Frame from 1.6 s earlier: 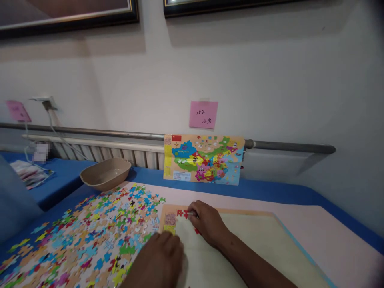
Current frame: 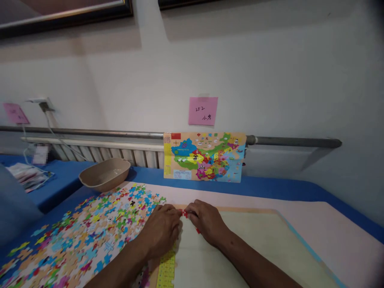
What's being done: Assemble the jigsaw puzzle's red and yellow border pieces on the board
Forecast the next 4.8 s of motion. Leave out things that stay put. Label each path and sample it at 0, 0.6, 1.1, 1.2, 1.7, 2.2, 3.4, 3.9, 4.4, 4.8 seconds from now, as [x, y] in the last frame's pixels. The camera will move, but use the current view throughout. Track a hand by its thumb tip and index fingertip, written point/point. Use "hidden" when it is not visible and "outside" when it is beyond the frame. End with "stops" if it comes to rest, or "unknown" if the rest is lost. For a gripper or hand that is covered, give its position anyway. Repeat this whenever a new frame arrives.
left hand: [177, 225]/[176, 230] [177, 226]/[176, 232] [176, 222]/[176, 227] [174, 218]/[177, 223] [180, 210]/[178, 214] stops

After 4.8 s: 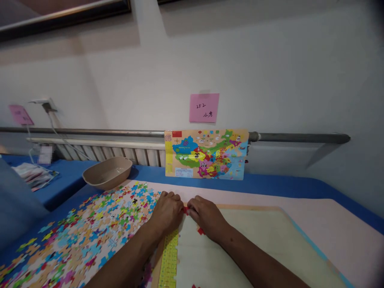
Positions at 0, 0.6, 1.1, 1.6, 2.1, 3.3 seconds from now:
left hand: [181, 207]/[180, 212] [175, 204]/[180, 207] [174, 213]/[177, 218] [180, 207]/[181, 210] [181, 200]/[178, 205] [180, 200]/[178, 207]

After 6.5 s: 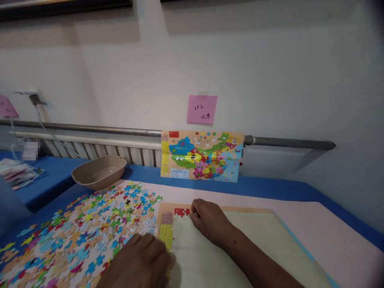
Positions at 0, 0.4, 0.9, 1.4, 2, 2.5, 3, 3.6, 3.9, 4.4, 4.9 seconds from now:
left hand: [159, 268]/[164, 273] [179, 215]/[178, 219] [179, 216]/[176, 221] [179, 216]/[176, 221] [179, 216]/[176, 221] [179, 216]/[176, 220] [179, 215]/[177, 219] [181, 219]/[179, 221] [180, 216]/[180, 218] [172, 204]/[178, 209] [171, 206]/[177, 214]

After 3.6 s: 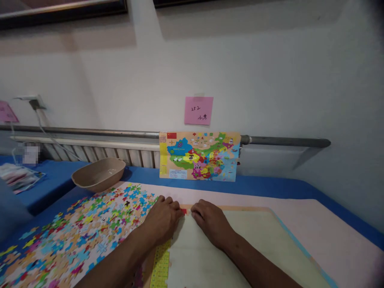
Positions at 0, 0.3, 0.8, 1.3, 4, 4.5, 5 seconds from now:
left hand: [179, 219]/[177, 221] [179, 216]/[179, 218] [171, 204]/[177, 209] [170, 206]/[176, 214] unknown
right hand: [194, 211]/[194, 217] [191, 211]/[190, 215] [192, 211]/[190, 215] [191, 212]/[190, 215] [192, 208]/[189, 210] stops

